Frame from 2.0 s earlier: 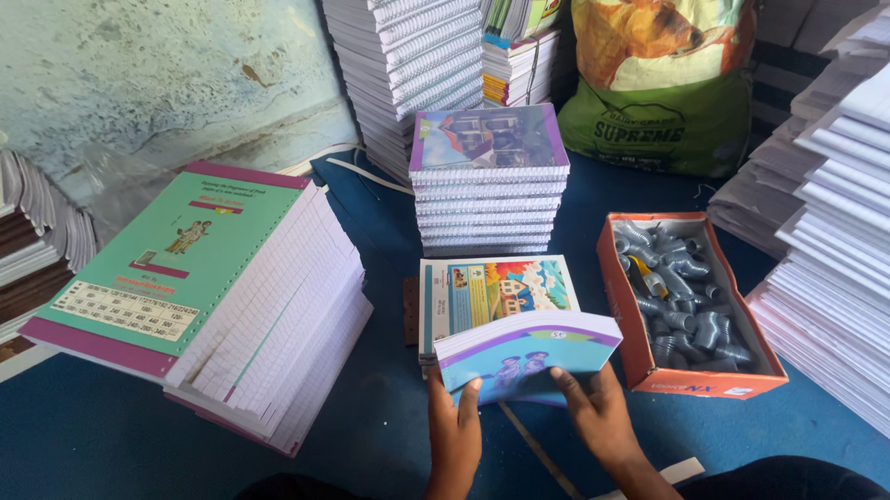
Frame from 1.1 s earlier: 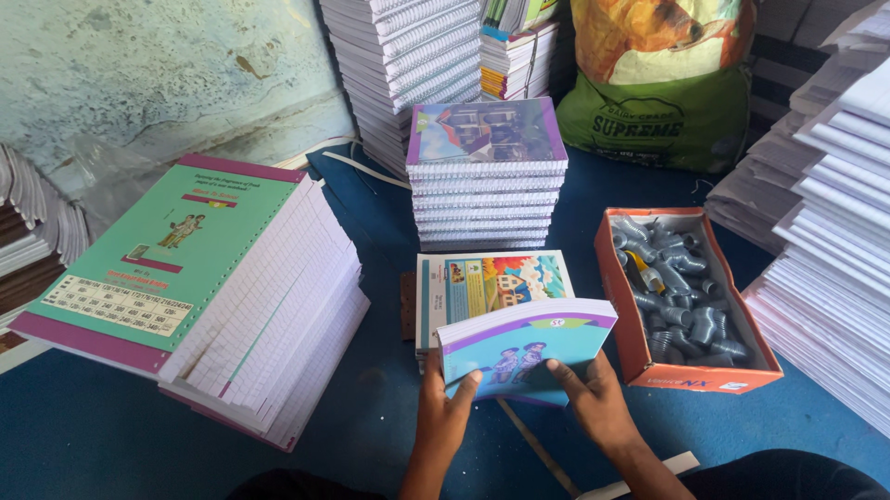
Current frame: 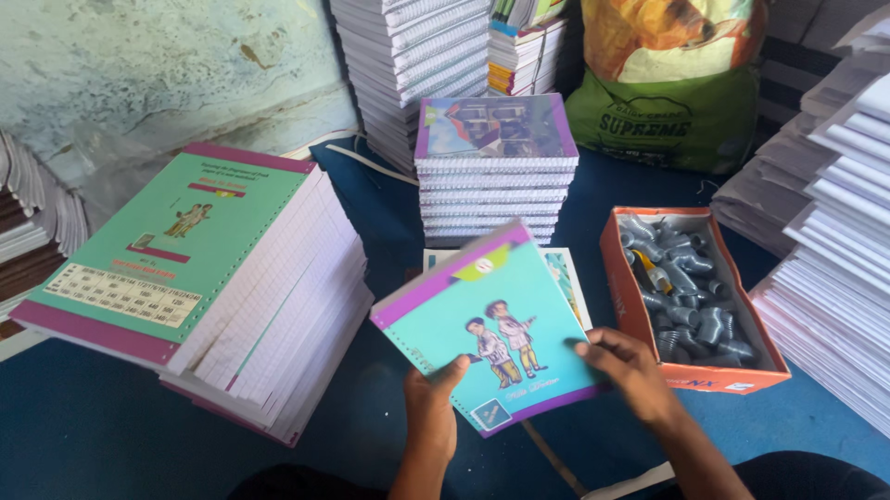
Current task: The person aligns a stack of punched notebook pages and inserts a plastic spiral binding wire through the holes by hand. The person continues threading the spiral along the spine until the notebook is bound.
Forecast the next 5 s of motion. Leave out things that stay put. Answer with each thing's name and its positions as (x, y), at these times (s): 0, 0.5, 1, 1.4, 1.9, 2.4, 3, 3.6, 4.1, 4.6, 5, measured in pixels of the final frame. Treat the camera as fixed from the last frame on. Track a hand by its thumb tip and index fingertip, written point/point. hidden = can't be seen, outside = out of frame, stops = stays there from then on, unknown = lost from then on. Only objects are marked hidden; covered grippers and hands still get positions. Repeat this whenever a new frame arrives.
teal and purple hole-punched notebook: (495, 331) (478, 331) (482, 345) (497, 358) (519, 378) (527, 360) (527, 361) (525, 364) (529, 363) (530, 361) (519, 362)
left hand: (465, 360)/(456, 341) (447, 358)/(442, 333) (454, 365)/(447, 350) (408, 361)/(416, 356) (336, 336)/(421, 347) (438, 384)/(437, 360) (452, 388)/(434, 350) (451, 377)/(435, 353) (457, 373)/(441, 350) (455, 377)/(439, 353) (449, 366)/(437, 339)
right hand: (581, 347)/(575, 351) (628, 338)/(567, 327) (554, 369)/(554, 333) (577, 370)/(566, 335) (605, 366)/(588, 337) (602, 371)/(592, 356) (603, 371)/(598, 347) (609, 364)/(596, 349) (605, 365)/(596, 348) (596, 368)/(595, 345) (593, 369)/(612, 317)

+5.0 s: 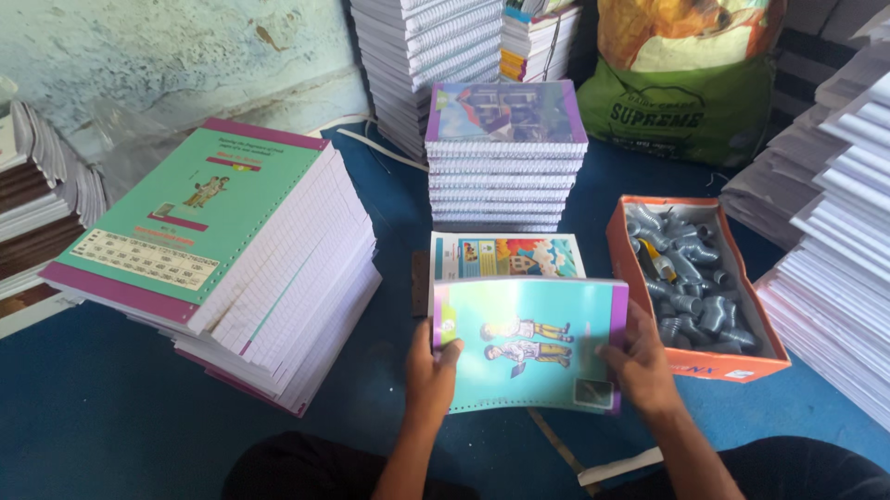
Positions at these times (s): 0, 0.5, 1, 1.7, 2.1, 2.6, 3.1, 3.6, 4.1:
teal and purple hole-punched notebook: (528, 343) (532, 337) (534, 337) (534, 333) (536, 330) (528, 338) (531, 281) (526, 277) (524, 277)
left hand: (459, 344)/(448, 319) (460, 336)/(447, 311) (462, 355)/(447, 330) (466, 346)/(451, 328) (465, 348)/(452, 328) (460, 336)/(442, 314) (464, 275)/(443, 259) stops
right hand: (602, 351)/(622, 301) (605, 345)/(614, 303) (600, 353)/(605, 329) (590, 345)/(597, 320) (592, 346)/(602, 322) (599, 346)/(613, 294) (598, 277)/(616, 238) (585, 272)/(606, 235) (578, 276)/(606, 244)

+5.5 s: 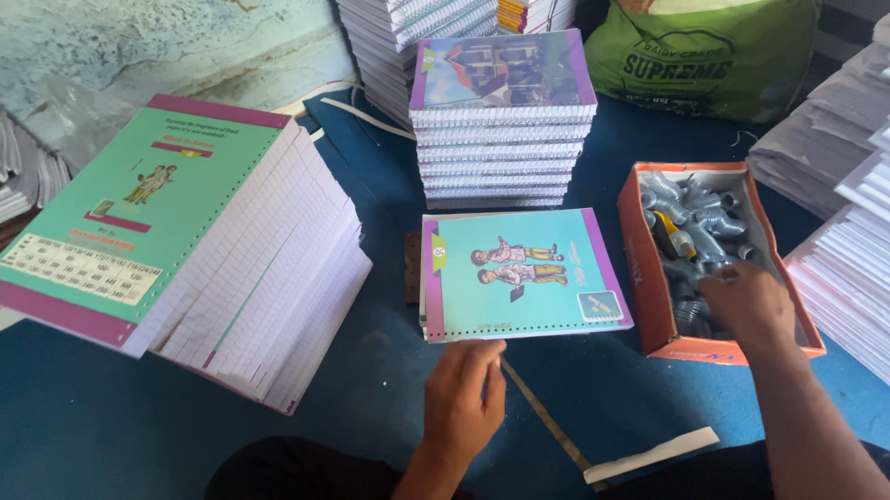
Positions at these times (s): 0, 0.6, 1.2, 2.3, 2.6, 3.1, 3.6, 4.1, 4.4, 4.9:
clear grey plastic spiral coil: hidden hidden (645, 336) (563, 394) (576, 384) (554, 381) (530, 345) (540, 334) (539, 353) (530, 339)
left hand: (498, 359)/(499, 341) (513, 380)/(517, 369) (528, 387)/(531, 369) (592, 422)/(568, 378) (584, 422)/(552, 385) (507, 401)/(509, 380) (488, 346)/(506, 340) (475, 339)/(500, 339) (492, 353)/(516, 362) (490, 345)/(498, 350)
right hand: (706, 284)/(719, 271) (691, 306)/(689, 301) (682, 330)/(676, 320) (604, 387)/(586, 385) (633, 367)/(619, 363) (640, 341)/(639, 361) (588, 323)/(591, 339) (612, 305)/(617, 323) (594, 323)/(596, 333) (612, 311)/(614, 326)

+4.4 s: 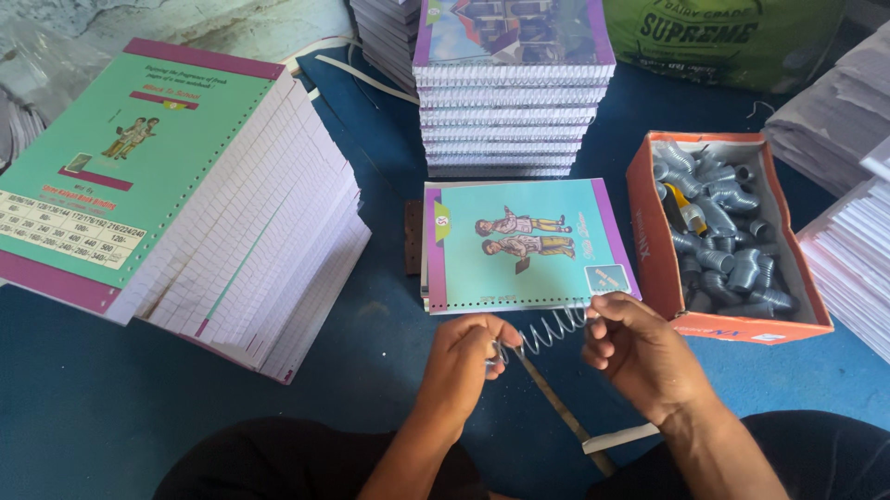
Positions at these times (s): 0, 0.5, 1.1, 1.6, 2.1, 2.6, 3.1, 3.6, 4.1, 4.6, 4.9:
clear grey plastic spiral coil: (542, 333) (533, 319) (544, 294) (534, 301) (538, 322) (529, 338) (535, 340) (550, 317) (558, 319) (530, 292) (550, 287)
left hand: (492, 333)/(517, 343) (490, 323)/(499, 329) (386, 305)/(395, 306) (454, 309)/(464, 313) (540, 345)/(532, 336) (547, 354)/(538, 335) (559, 357)/(528, 320) (519, 331)/(509, 320) (483, 332)/(504, 340) (403, 298)/(392, 305) (368, 304)/(352, 302)
right hand: (603, 303)/(604, 314) (623, 291)/(624, 307) (771, 286)/(768, 289) (692, 282)/(686, 279) (628, 303)/(642, 281) (556, 353)/(551, 321) (578, 339)/(573, 331) (662, 291)/(648, 301) (667, 292)/(653, 302) (703, 289)/(700, 294) (756, 287)/(753, 288)

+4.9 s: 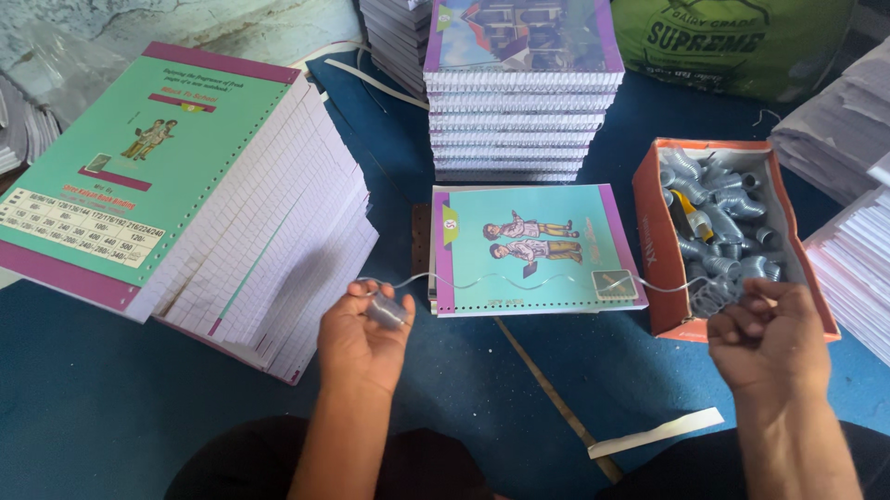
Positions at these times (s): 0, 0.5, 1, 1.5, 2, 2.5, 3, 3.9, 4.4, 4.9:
clear grey plastic spiral coil: (556, 282) (561, 333) (557, 326) (555, 327) (580, 319) (573, 322) (581, 326) (556, 281) (555, 309) (556, 312)
left hand: (373, 297)/(357, 295) (525, 349)/(540, 352) (534, 338)/(542, 338) (560, 365)/(552, 328) (553, 349)/(540, 326) (575, 357)/(550, 327) (527, 350)/(538, 346) (352, 272)/(363, 289) (489, 306)/(497, 322) (544, 347)/(539, 333)
right hand: (762, 284)/(760, 285) (633, 295)/(626, 301) (596, 320)/(601, 296) (564, 341)/(563, 331) (658, 296)/(651, 300) (596, 321)/(596, 329) (655, 295)/(648, 304) (744, 285)/(745, 290) (634, 300)/(628, 310) (609, 309)/(619, 304)

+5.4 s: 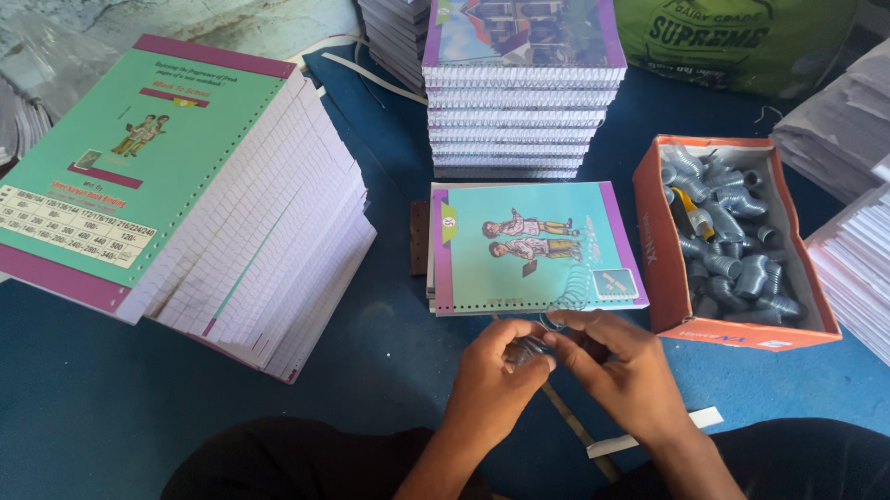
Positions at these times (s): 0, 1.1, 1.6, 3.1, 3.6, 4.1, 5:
clear grey plastic spiral coil: (552, 319) (581, 319) (579, 310) (563, 308) (558, 309) (562, 307) (555, 280)
left hand: (550, 362)/(544, 338) (547, 350)/(530, 331) (510, 325)/(522, 327) (555, 351)/(550, 331) (558, 355)/(543, 326) (558, 343)/(539, 334) (393, 268)/(403, 284)
right hand: (554, 346)/(555, 315) (642, 304)/(627, 313) (646, 300)/(638, 309) (576, 336)/(578, 335) (569, 339)/(563, 332) (572, 336)/(566, 335) (675, 288)/(662, 299)

